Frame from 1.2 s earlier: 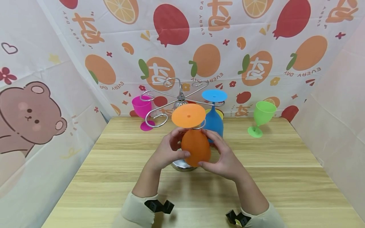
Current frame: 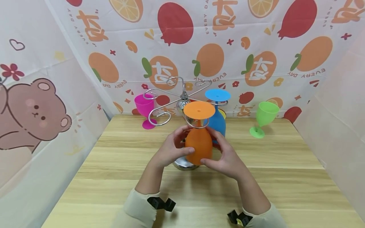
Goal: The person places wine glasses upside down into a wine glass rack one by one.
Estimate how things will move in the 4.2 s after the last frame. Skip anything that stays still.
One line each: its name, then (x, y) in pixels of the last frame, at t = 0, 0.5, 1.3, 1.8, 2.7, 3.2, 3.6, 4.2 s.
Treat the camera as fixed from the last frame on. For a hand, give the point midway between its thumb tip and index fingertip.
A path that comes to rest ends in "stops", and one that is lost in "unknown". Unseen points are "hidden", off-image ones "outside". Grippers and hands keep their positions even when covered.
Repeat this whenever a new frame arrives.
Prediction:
left hand: (186, 136) (188, 139) (185, 138) (184, 137) (178, 132) (177, 124) (185, 127) (181, 130)
right hand: (194, 144) (193, 146) (192, 142) (192, 141) (194, 140) (197, 132) (190, 125) (189, 122)

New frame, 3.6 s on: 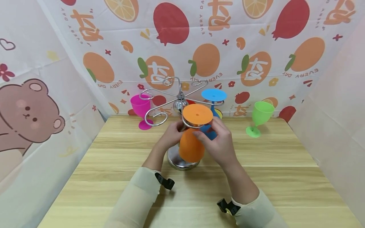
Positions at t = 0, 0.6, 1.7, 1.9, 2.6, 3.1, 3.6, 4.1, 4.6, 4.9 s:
orange plastic wine glass: (193, 137) (193, 137) (207, 126) (210, 125) (214, 121) stops
chrome wine glass rack: (181, 123) (181, 123) (185, 120) (185, 120) stops
left hand: (181, 127) (178, 130) (178, 119) (179, 120) (181, 124) (180, 126) stops
right hand: (187, 125) (185, 121) (206, 108) (209, 106) (216, 105) (238, 98) (243, 102) (243, 105) (246, 106) (247, 108)

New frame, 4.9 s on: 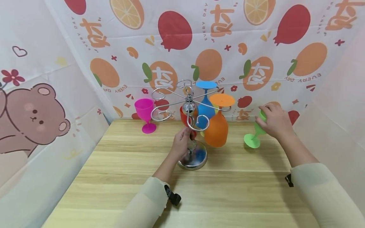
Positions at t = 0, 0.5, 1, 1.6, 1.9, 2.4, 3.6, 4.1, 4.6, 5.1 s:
green plastic wine glass: (262, 125) (259, 141) (239, 148) (217, 154) (210, 157) (205, 156) (212, 140) (212, 139) (210, 136) (206, 135)
left hand: (182, 132) (179, 133) (170, 134) (198, 159) (202, 154) (195, 153) (189, 141) (193, 143) (190, 139) (186, 136)
right hand: (250, 112) (254, 122) (244, 129) (226, 138) (219, 142) (214, 144) (203, 148) (205, 144) (205, 142) (202, 141)

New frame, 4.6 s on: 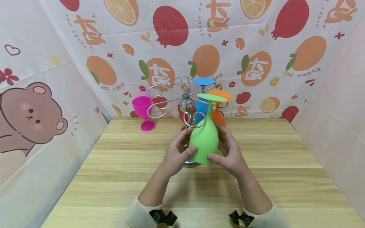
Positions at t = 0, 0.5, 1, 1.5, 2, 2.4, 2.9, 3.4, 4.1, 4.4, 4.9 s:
green plastic wine glass: (205, 133) (202, 132) (198, 134) (197, 135) (199, 134) (198, 134) stops
left hand: (187, 136) (183, 134) (181, 135) (182, 138) (181, 138) (182, 138) (183, 140) (184, 141) (182, 138) (182, 138) (176, 131)
right hand: (201, 139) (199, 139) (198, 140) (197, 142) (197, 143) (197, 142) (193, 144) stops

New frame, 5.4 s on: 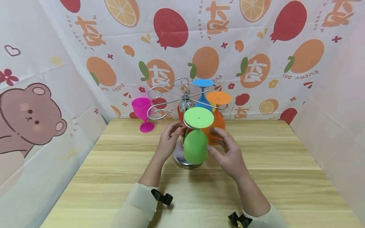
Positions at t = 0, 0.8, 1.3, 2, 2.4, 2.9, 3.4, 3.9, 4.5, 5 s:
orange plastic wine glass: (218, 121) (218, 121) (218, 121) (217, 112) (214, 113) (215, 111) (218, 111) stops
green plastic wine glass: (196, 139) (196, 139) (196, 139) (212, 136) (221, 133) (231, 129) (233, 126) stops
chrome wine glass rack: (187, 123) (186, 123) (186, 123) (191, 127) (195, 128) (201, 128) (204, 126) stops
left hand: (172, 125) (181, 123) (181, 124) (185, 132) (189, 134) (194, 135) (197, 133) (180, 131) (170, 110) (177, 109)
right hand: (200, 138) (215, 108) (215, 108) (220, 100) (220, 96) (225, 94) (248, 116) (193, 140) (192, 135) (192, 135)

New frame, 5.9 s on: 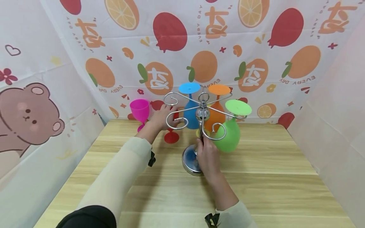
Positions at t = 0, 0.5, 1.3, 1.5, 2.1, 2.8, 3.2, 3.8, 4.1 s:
red plastic wine glass: (172, 122) (170, 122) (177, 159) (181, 161) (186, 154) (185, 150) (186, 149) (187, 152) (187, 152)
left hand: (171, 116) (166, 114) (167, 138) (171, 141) (174, 136) (175, 139) (174, 139) (172, 143) (174, 147)
right hand: (190, 137) (190, 138) (189, 139) (189, 139) (177, 153) (176, 152) (176, 151) (179, 152) (179, 153)

